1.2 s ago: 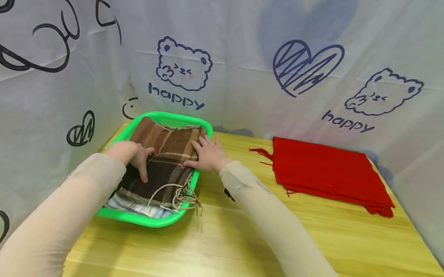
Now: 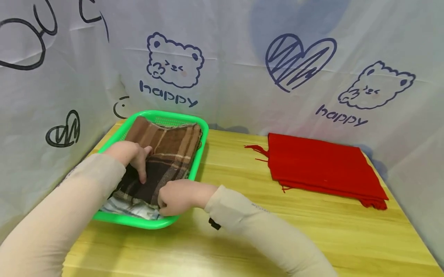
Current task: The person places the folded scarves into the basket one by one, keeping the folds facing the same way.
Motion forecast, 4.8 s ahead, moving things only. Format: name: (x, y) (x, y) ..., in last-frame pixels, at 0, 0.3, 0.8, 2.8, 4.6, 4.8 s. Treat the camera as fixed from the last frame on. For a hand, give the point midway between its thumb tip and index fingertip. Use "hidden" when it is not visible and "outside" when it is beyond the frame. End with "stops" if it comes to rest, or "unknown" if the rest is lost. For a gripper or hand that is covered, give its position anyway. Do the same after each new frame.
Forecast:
red fringed scarf: (322, 168) (322, 168) (322, 168) (286, 189) (272, 187) (276, 184)
right hand: (168, 206) (187, 175) (284, 151) (299, 180) (298, 163) (298, 155)

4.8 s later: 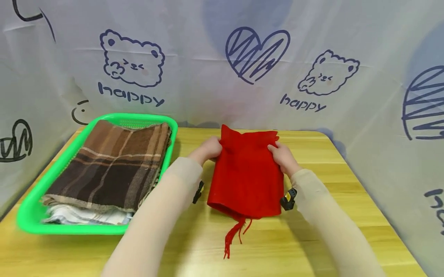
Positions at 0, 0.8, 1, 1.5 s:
red fringed scarf: (247, 172) (242, 152) (237, 144) (194, 120)
left hand: (221, 147) (215, 123) (210, 112) (172, 82)
right hand: (266, 143) (265, 117) (259, 107) (226, 81)

